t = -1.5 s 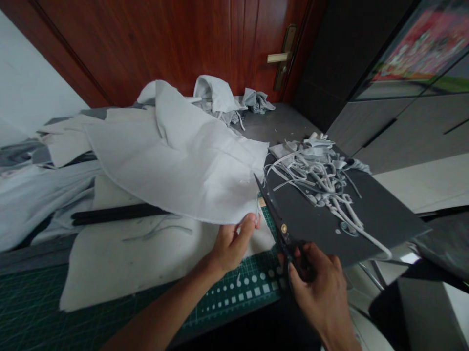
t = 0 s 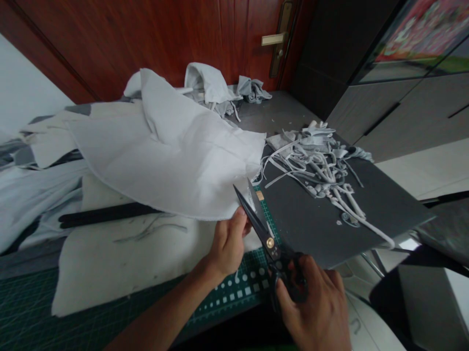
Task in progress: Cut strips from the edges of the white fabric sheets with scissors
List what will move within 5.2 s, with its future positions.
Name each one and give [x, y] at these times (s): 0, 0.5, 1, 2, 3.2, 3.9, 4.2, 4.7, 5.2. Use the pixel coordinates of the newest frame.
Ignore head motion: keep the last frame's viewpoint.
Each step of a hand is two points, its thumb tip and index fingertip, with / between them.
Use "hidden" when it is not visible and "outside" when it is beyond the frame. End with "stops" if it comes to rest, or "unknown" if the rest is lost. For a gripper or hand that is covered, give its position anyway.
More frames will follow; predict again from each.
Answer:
left hand: [243, 205]/[247, 231] [243, 206]/[242, 231] [243, 208]/[244, 230] [241, 207]/[246, 227] [246, 205]/[240, 231] [240, 210]/[241, 240] [241, 210]/[242, 240] [241, 211]/[245, 235] [242, 211]/[241, 234]
right hand: [276, 273]/[291, 277] [279, 271]/[292, 275] [288, 276]/[297, 273] [281, 280]/[292, 278] [284, 270]/[300, 270] [287, 273]/[304, 272] [288, 276]/[303, 274] [283, 283]/[302, 283] [278, 284]/[296, 285]

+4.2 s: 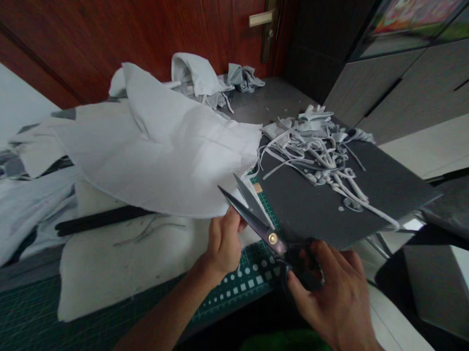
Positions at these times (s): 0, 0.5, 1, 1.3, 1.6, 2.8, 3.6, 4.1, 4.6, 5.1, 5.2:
black tailor's scissors: [273, 238] [271, 241] [269, 240] [269, 239] [269, 241] [275, 243] [274, 245] [272, 243] [274, 243] [286, 241] [286, 245]
left hand: [237, 204]/[240, 234] [236, 205]/[243, 229] [237, 205]/[239, 229] [238, 203]/[241, 228] [240, 203]/[241, 227] [242, 205]/[240, 231] [245, 205]/[243, 229] [243, 204]/[245, 229] [245, 207]/[246, 229] stops
right hand: [290, 267]/[305, 264] [285, 274]/[304, 273] [280, 275]/[298, 275] [282, 275]/[299, 274] [282, 274]/[299, 276] [289, 282]/[306, 281] [287, 286]/[306, 288] [288, 283]/[305, 287] [290, 283]/[305, 287] [298, 284]/[318, 287] [299, 285]/[316, 286]

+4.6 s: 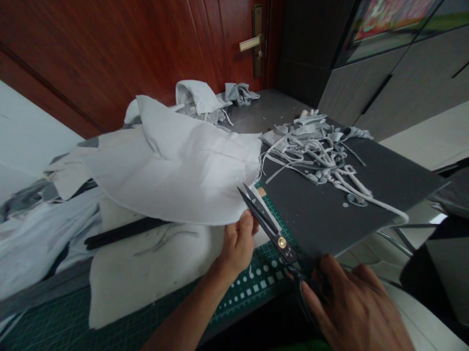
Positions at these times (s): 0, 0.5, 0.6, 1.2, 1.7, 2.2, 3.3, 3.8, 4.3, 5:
black tailor's scissors: [282, 243] [294, 240] [294, 244] [285, 243] [284, 246] [281, 246] [300, 214] [293, 185] [309, 181] [280, 204]
white fabric sheet: [182, 167] [180, 166] [181, 166] [180, 165] [182, 166] [183, 167] [180, 165] [178, 170] [166, 184] [157, 196]
left hand: [250, 208]/[253, 230] [250, 208]/[254, 228] [249, 208]/[256, 229] [248, 208]/[253, 233] [256, 207]/[249, 230] [253, 209]/[254, 230] [248, 210]/[248, 227] [244, 216]/[246, 247] [176, 269]/[194, 277] [208, 274]/[224, 279]
right hand: [300, 280]/[317, 283] [309, 280]/[329, 283] [310, 281]/[328, 282] [305, 280]/[321, 282] [301, 283]/[318, 284] [298, 282]/[312, 277] [313, 245]/[326, 260] [293, 213]/[303, 226] [298, 215]/[312, 234] [281, 231]/[302, 233]

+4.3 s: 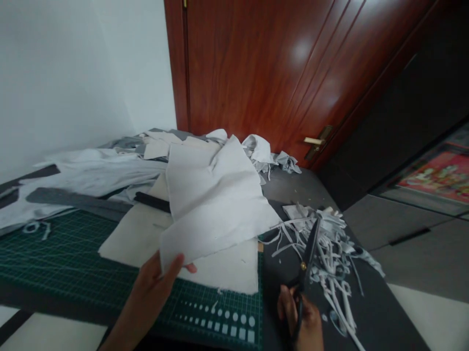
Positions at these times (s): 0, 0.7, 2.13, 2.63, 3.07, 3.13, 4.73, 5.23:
black tailor's scissors: [306, 267] [273, 268] hidden [231, 321] [221, 320] [222, 319] hidden hidden
white fabric sheet: [214, 197] [203, 200] [200, 206] stops
left hand: [185, 255]/[185, 271] [197, 276]/[199, 291] [192, 276]/[193, 285] [191, 280]/[189, 291] [192, 281]/[188, 292] [192, 281]/[188, 293] [189, 285]/[186, 293] [190, 285]/[190, 290]
right hand: [282, 288]/[284, 317] [261, 290]/[276, 309] unknown

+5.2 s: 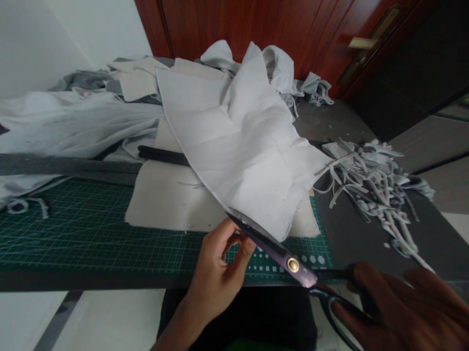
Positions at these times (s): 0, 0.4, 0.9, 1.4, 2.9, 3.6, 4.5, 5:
black tailor's scissors: hidden hidden [336, 228] [353, 200] [307, 266] [344, 280] [333, 281] [302, 312]
white fabric sheet: [241, 138] [239, 141] [235, 141] [237, 155] [274, 156] [278, 154] [278, 167] [278, 167]
left hand: [256, 238]/[257, 242] [257, 240]/[254, 248] [254, 218]/[254, 252] [265, 228]/[253, 258] [254, 222]/[249, 242] [256, 222]/[248, 241] [318, 312]/[300, 263] outside/[327, 334]

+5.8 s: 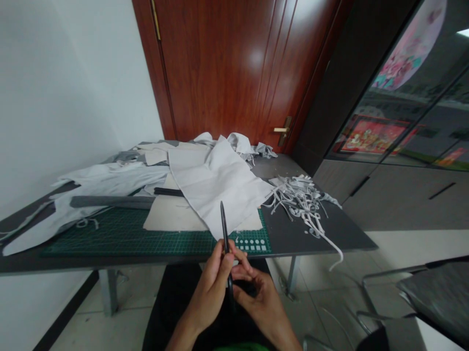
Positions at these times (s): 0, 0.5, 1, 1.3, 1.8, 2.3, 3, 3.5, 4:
black tailor's scissors: [227, 251] [238, 262] [238, 262] [245, 269] [244, 272] [237, 269] [232, 265] [232, 267] [241, 272]
left hand: [231, 251]/[237, 250] [239, 270]/[249, 265] [240, 272]/[247, 261] [245, 280]/[251, 262] [251, 279]/[261, 275] [240, 271]/[247, 261] [235, 270]/[243, 257] [237, 272]/[243, 261] [220, 256]/[230, 243]
right hand: [231, 287]/[232, 272] [222, 295]/[218, 271] [232, 288]/[229, 271] [226, 297]/[228, 272] [220, 311]/[227, 270] [226, 322]/[227, 272] [226, 296]/[225, 269] [229, 300]/[232, 275] [230, 299]/[237, 313]

